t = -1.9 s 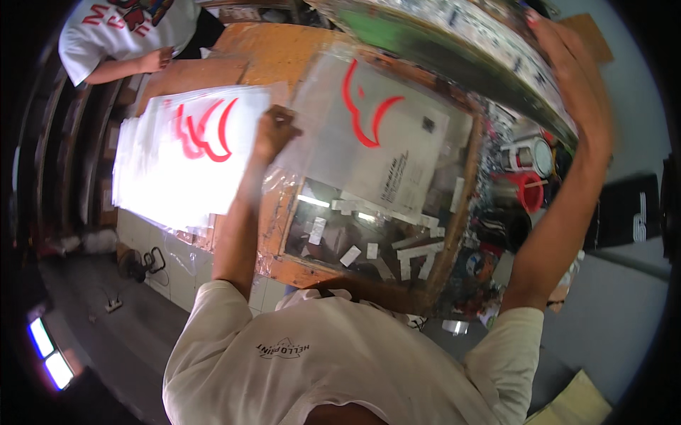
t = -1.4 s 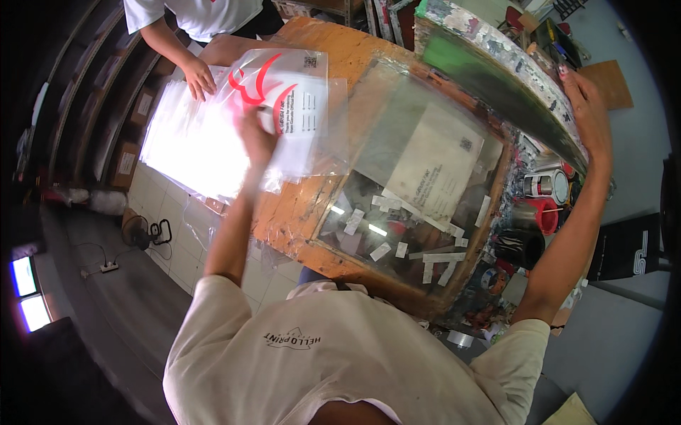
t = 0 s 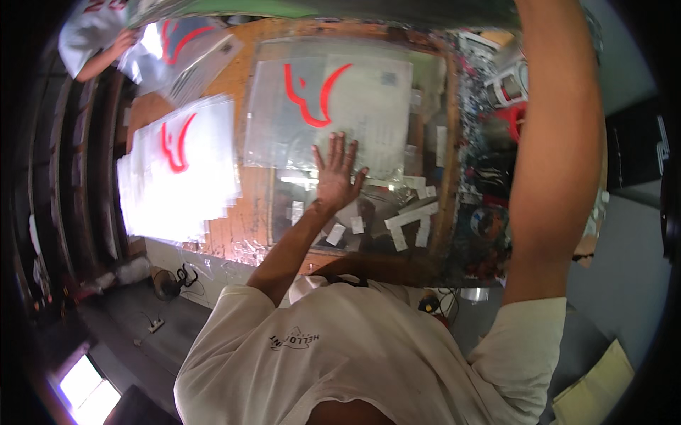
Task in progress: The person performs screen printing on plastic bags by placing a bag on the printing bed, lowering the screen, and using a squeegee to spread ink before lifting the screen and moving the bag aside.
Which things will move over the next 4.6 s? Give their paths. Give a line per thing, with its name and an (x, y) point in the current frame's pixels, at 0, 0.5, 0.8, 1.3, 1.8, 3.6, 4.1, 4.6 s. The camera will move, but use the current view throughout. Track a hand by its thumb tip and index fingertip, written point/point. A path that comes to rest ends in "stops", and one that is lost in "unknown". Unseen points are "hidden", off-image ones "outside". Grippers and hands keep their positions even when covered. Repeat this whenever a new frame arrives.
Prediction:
hinged screen printing frame: (351, 6) (329, 7) (334, 2) (361, 117) (362, 112) hidden hidden outside
clear plastic bag with red logo: (328, 115) (330, 110) (324, 104) (255, 117) (255, 117) (339, 113) (199, 147) (166, 135)
clear plastic bag with red logo: (186, 159) (186, 159) (186, 159) (186, 159) (186, 159) (186, 159) (210, 156) (236, 153)
left hand: (364, 169)/(355, 139) (365, 170)/(356, 141) (362, 167)/(354, 139) (307, 207)/(320, 187) (326, 206)/(332, 203) (264, 100)/(264, 108) (166, 158)/(149, 165) (291, 189)/(275, 179)

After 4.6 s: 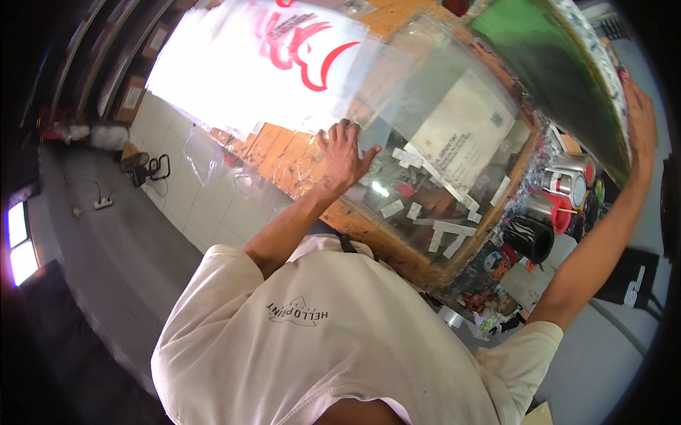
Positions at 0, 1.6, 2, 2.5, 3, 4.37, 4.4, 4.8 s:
hinged screen printing frame: (559, 74) (560, 100) (562, 85) (461, 128) (462, 130) (463, 131) (466, 131) (511, 123)
wooden squeegee: hidden hidden hidden (500, 108) (467, 148) (456, 174) (454, 183) (512, 152)
clear plastic bag with red logo: (335, 80) (434, 108) (439, 103) (394, 61) stops
left hand: (371, 145)/(361, 127) (433, 171)/(442, 142) (439, 171)/(448, 138) (389, 175)/(389, 181) (393, 183)/(392, 184) (386, 182)/(389, 183) (388, 182)/(392, 182) (445, 144)/(458, 147)
right hand: (621, 71)/(620, 70) (614, 56)/(612, 95) (582, 83)/(582, 104) (501, 120)/(504, 102) (463, 165)/(464, 138) (459, 186)/(460, 162) (455, 197)/(457, 171) (509, 165)/(525, 166)

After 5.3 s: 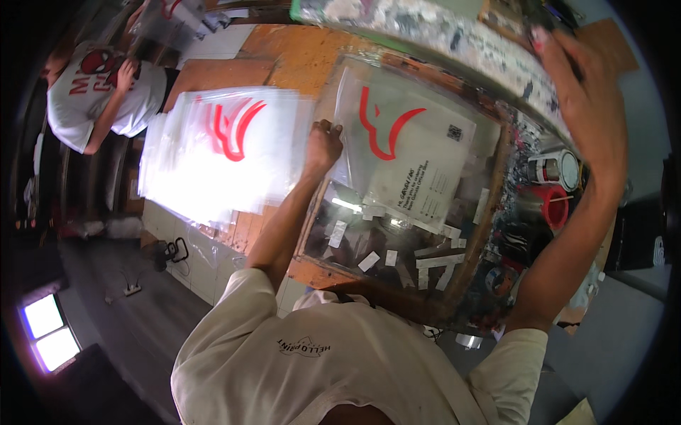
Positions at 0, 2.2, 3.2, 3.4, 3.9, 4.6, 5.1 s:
hinged screen printing frame: (458, 48) (490, 99) (425, 159) (417, 159) (417, 157) (428, 159) (484, 122)
wooden squeegee: (521, 27) hidden (419, 222) (414, 215) (433, 164) (420, 236) (505, 85)
clear plastic bag with red logo: (399, 143) (281, 17) (281, 17) (281, 17) (281, 17) (281, 17) hidden
clear plastic bag with red logo: (250, 147) (393, 143) (330, 124) (330, 124) (330, 124) (330, 124) (395, 161)
left hand: (338, 129)/(329, 127) (407, 207)/(408, 181) (364, 227)/(372, 220) (364, 228)/(369, 225) (358, 237)/(363, 235) (361, 236)/(362, 231) (330, 115)/(328, 117)
right hand: (541, 42)/(555, 45) outside/(538, 39) (416, 224)/(420, 209) (416, 232)/(412, 210) (429, 172)/(426, 153) (422, 253)/(419, 226) (494, 99)/(519, 95)

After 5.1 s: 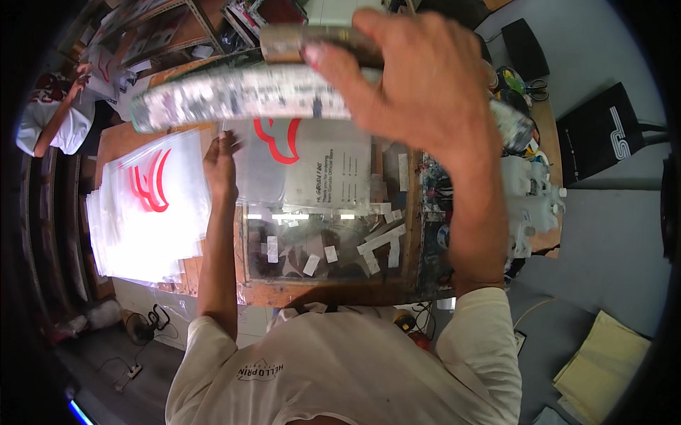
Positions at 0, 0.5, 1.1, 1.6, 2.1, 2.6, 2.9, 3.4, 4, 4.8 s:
hinged screen printing frame: (330, 93) (332, 22) (331, 22) (328, 38) (333, 56) (323, 61) (326, 64) (329, 149) stops
wooden squeegee: (340, 47) outside outside outside hidden hidden hidden (351, 188) (343, 109) (341, 213)
clear plastic bag with red logo: (303, 161) (288, 144) (122, 86) (122, 86) (122, 86) (122, 86) (122, 86) (122, 86) (122, 86) hidden
clear plastic bag with red logo: (160, 193) (160, 193) (189, 199) (221, 190) (302, 141) (300, 149) (298, 144) (232, 147) stops
left hand: (227, 141)/(227, 144) (199, 151)/(195, 157) (256, 229)/(237, 215) (274, 194)/(254, 177) (343, 180)/(334, 149) (332, 203)/(322, 177) (332, 202)/(324, 175) (283, 252)/(293, 231) (297, 247)/(301, 248) (300, 241)/(306, 237)
right hand: (326, 67)/(366, 48) outside outside outside outside outside outside/(398, 9) (330, 192)/(354, 175) (348, 121)/(334, 103) (340, 218)/(331, 203)

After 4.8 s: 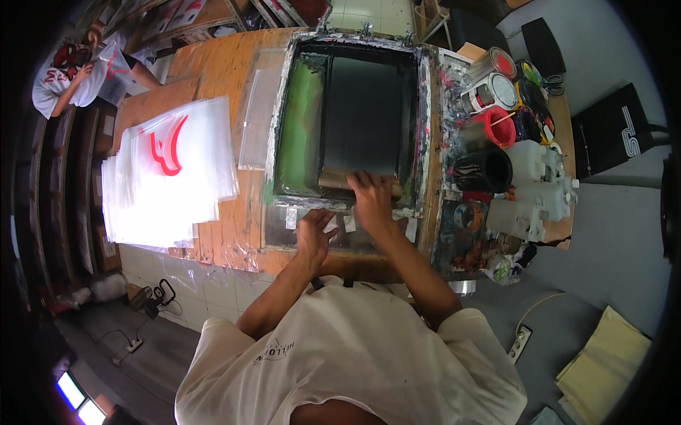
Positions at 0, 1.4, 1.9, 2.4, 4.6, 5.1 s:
hinged screen printing frame: (349, 125) (350, 83) (369, 26) outside (355, 33) (342, 70)
wooden squeegee: (360, 184) hidden hidden hidden hidden (389, 41)
clear plastic bag with red logo: (259, 117) (334, 133) (316, 124) (196, 135) stops
clear plastic bag with red logo: (179, 159) (179, 159) (179, 159) hidden (320, 119) (253, 120)
left hand: (317, 211)/(322, 208) (264, 102)/(273, 107) (234, 111)/(231, 118) (227, 197)/(214, 187) (349, 176)/(343, 150) (341, 177)/(323, 142)
right hand: (359, 189)/(351, 174) (372, 32)/(408, 62) unknown

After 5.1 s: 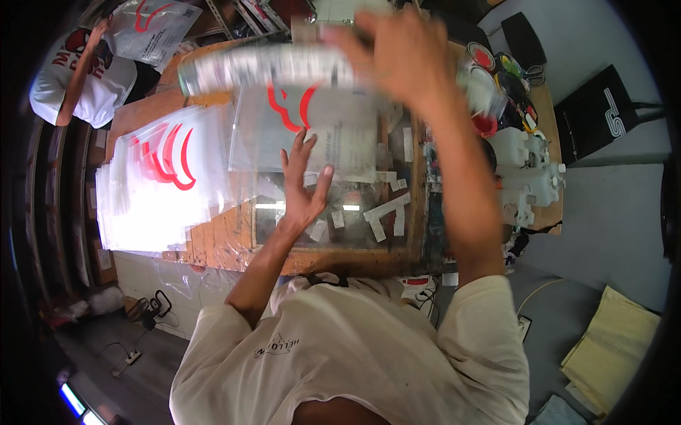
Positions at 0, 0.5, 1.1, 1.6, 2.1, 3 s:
hinged screen printing frame: (325, 66) (334, 123) (338, 122) (335, 122) (303, 67) outside
wooden squeegee: (367, 37) (345, 180) (354, 89) (353, 178) (366, 51) outside
clear plastic bag with red logo: (306, 130) (306, 130) (306, 130) (306, 130) (322, 143) (193, 149)
left hand: (329, 171)/(311, 139) (301, 199)/(307, 200) (297, 214)/(306, 212) (296, 210)/(301, 207) (249, 118)/(257, 120) (159, 166)/(147, 163)
right hand: (325, 44)/(368, 51) (353, 195)/(343, 176) (354, 96)/(346, 85) (365, 189)/(349, 167) (351, 64)/(386, 58) outside

